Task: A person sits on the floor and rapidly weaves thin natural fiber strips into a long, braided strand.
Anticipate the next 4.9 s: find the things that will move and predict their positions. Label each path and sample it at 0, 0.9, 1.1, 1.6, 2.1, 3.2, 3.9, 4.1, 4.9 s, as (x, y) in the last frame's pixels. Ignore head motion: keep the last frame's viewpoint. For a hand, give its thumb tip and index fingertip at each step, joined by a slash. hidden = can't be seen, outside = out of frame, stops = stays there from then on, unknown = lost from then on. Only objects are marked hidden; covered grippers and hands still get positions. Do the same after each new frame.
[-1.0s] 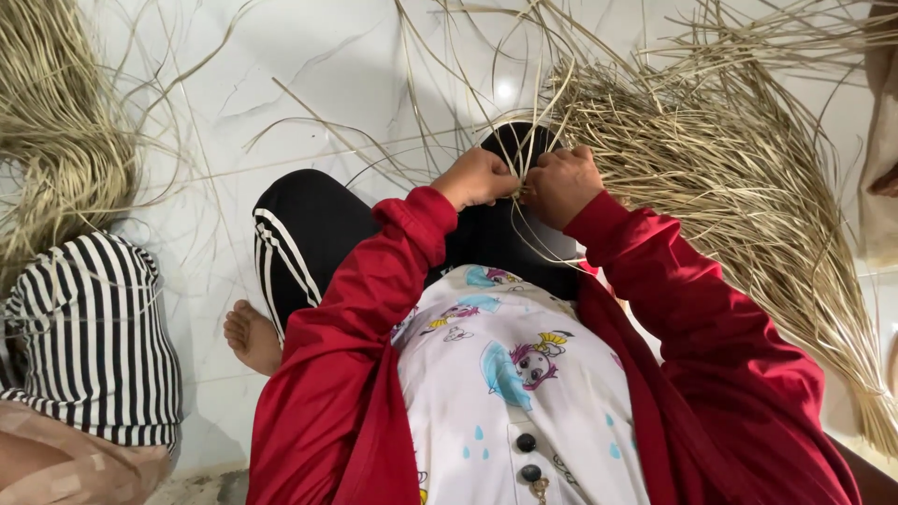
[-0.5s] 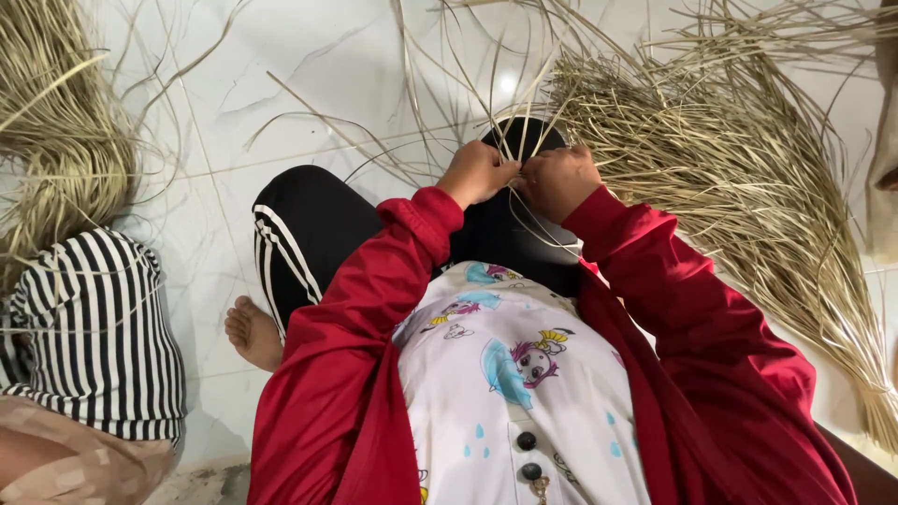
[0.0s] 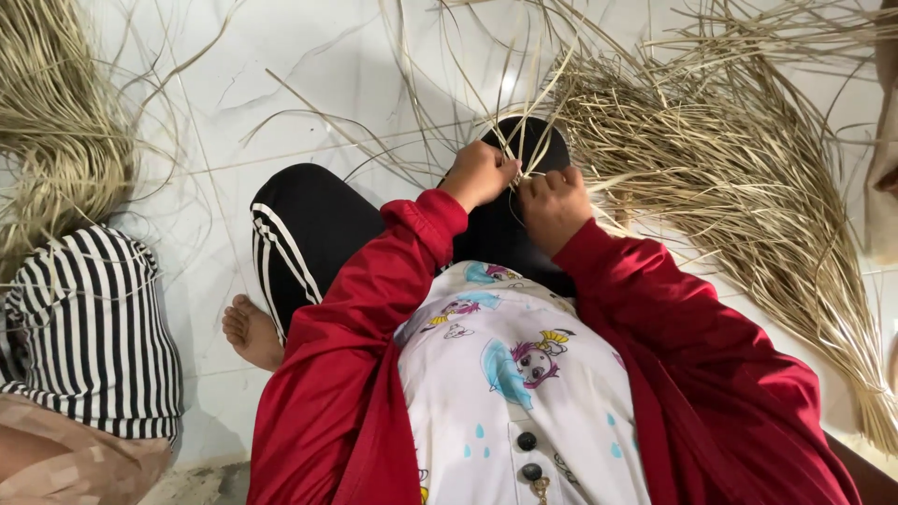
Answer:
partly braided bunch of thin fiber strips: (521, 175) (524, 170) (523, 167) (523, 159) (520, 155) (515, 187) (506, 182) (508, 183) (517, 175)
left hand: (515, 168)/(499, 186) (517, 176)/(516, 174) (518, 173)/(516, 168) (521, 164)/(521, 157) (520, 156)/(512, 151) unknown
right hand: (525, 193)/(525, 188) (554, 139)/(562, 160) (543, 132)/(535, 168) (534, 153)/(516, 179) (524, 159)/(510, 179) (523, 194)/(523, 210) (515, 184)/(514, 200) (513, 190)/(519, 205) (518, 177)/(524, 197)

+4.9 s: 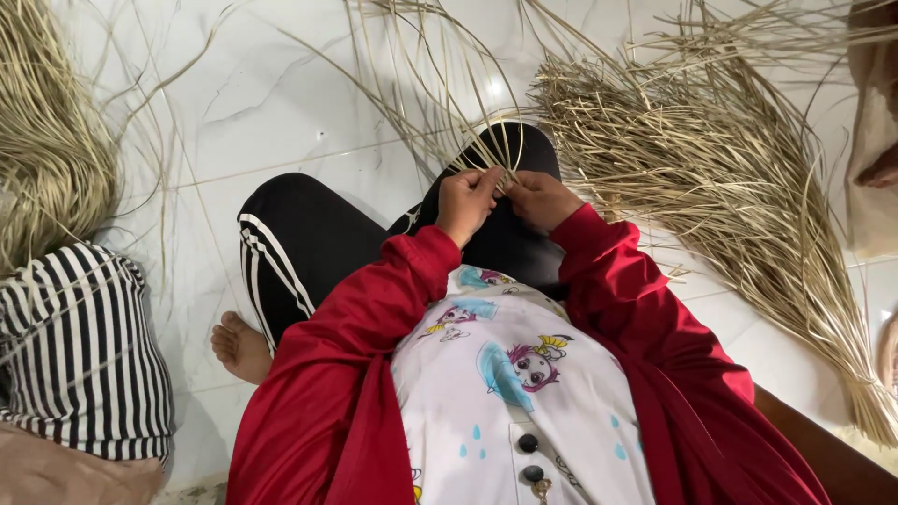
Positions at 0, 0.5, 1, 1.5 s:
left hand: (496, 174)/(496, 198) (501, 173)/(494, 187) (513, 181)/(502, 186) (501, 170)/(493, 179)
right hand: (506, 180)/(513, 200) (497, 194)/(511, 208) (682, 312)/(682, 302) (507, 149)/(513, 153)

